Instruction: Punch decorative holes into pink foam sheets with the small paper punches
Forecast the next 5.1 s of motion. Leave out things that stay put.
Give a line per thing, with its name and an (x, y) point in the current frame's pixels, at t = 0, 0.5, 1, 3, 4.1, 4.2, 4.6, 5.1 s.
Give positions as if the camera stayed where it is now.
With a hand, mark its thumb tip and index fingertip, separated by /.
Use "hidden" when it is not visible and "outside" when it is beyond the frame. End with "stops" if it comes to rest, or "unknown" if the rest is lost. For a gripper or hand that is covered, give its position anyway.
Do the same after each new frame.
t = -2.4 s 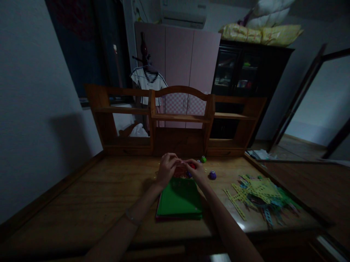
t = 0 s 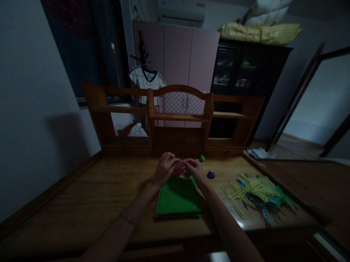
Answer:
pink sheet with punched border: (179, 166) (180, 166) (177, 165) (181, 161) (176, 149) (177, 150) (179, 151) (172, 149)
left hand: (179, 163)/(181, 161) (178, 162)/(180, 162) (176, 160)/(177, 158) (173, 155)/(187, 168) (172, 156)/(174, 155) (173, 157)/(174, 155) (170, 157)/(171, 156) (161, 153)/(164, 157)
right hand: (185, 162)/(183, 163) (184, 163)/(182, 164) (185, 162)/(182, 164) (191, 158)/(189, 159) (188, 162)/(189, 161) (190, 159)/(190, 161) (195, 158)/(193, 161) (193, 162)/(190, 163)

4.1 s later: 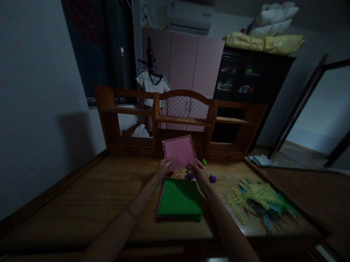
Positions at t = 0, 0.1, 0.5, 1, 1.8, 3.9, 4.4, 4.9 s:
pink sheet with punched border: (179, 151) (180, 152) (182, 153) (175, 151) (181, 159) (180, 193) stops
left hand: (175, 158)/(177, 158) (176, 159)/(176, 157) (173, 158)/(173, 157) (165, 154)/(167, 159) (170, 158)/(172, 160) (156, 203)/(153, 187) unknown
right hand: (191, 164)/(191, 163) (193, 162)/(193, 164) (197, 161)/(195, 164) (196, 165)/(192, 165) (194, 167)/(194, 164) (247, 244)/(241, 224) unknown

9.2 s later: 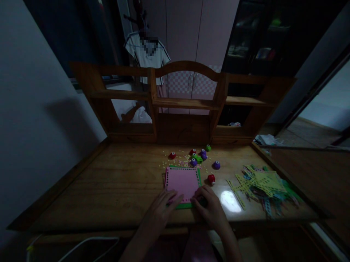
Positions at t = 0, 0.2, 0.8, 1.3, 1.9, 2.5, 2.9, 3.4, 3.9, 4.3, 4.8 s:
left hand: (169, 206)/(182, 197) (172, 209)/(185, 204) (166, 211)/(186, 203) (171, 216)/(181, 202) (153, 216)/(169, 203) (178, 222)/(183, 202) (177, 221)/(183, 203) (176, 221)/(184, 203) (181, 221)/(188, 202) (178, 222)/(186, 200) (163, 223)/(171, 204)
right hand: (195, 199)/(197, 200) (196, 199)/(198, 200) (197, 199)/(197, 199) (196, 199)/(197, 200) (196, 198)/(197, 200) (197, 204)/(193, 193) (193, 212)/(183, 199) (210, 210)/(201, 196) (202, 216)/(193, 202) (200, 213)/(189, 202) (196, 214)/(189, 201)

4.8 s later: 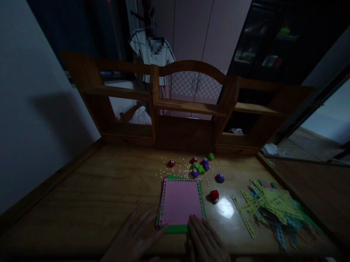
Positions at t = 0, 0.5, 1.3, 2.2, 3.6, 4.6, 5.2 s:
left hand: (155, 250)/(167, 227) (149, 246)/(160, 227) (150, 249)/(160, 229) (164, 209)/(167, 200) (162, 216)/(169, 199) (163, 221)/(169, 197) (165, 223)/(170, 198)
right hand: (195, 240)/(188, 224) (189, 244)/(177, 228) (214, 248)/(203, 234) (169, 226)/(168, 216) (159, 238)/(159, 227) (160, 236)/(161, 231) (166, 236)/(165, 230)

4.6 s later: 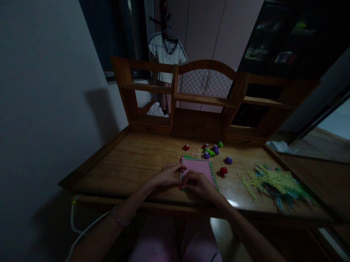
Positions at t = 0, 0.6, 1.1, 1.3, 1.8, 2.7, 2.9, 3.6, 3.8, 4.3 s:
narrow pink punched strip: hidden hidden hidden hidden hidden (202, 196) (201, 195) (198, 193) (201, 195) (211, 201)
left hand: (183, 184)/(187, 170) (185, 185)/(187, 170) (186, 185)/(187, 170) (186, 185)/(187, 170) (186, 183)/(187, 170) (187, 183)/(193, 174) (185, 186)/(199, 180) (185, 189)/(201, 187) (187, 189)/(201, 186) (192, 190)/(204, 184)
right hand: (184, 189)/(183, 187) (188, 189)/(187, 186) (192, 192)/(189, 184) (192, 187)/(190, 182) (199, 195)/(194, 186) (204, 193)/(199, 185) (202, 189)/(199, 186) (208, 190)/(204, 185) (206, 189)/(204, 187) (216, 195)/(211, 191)

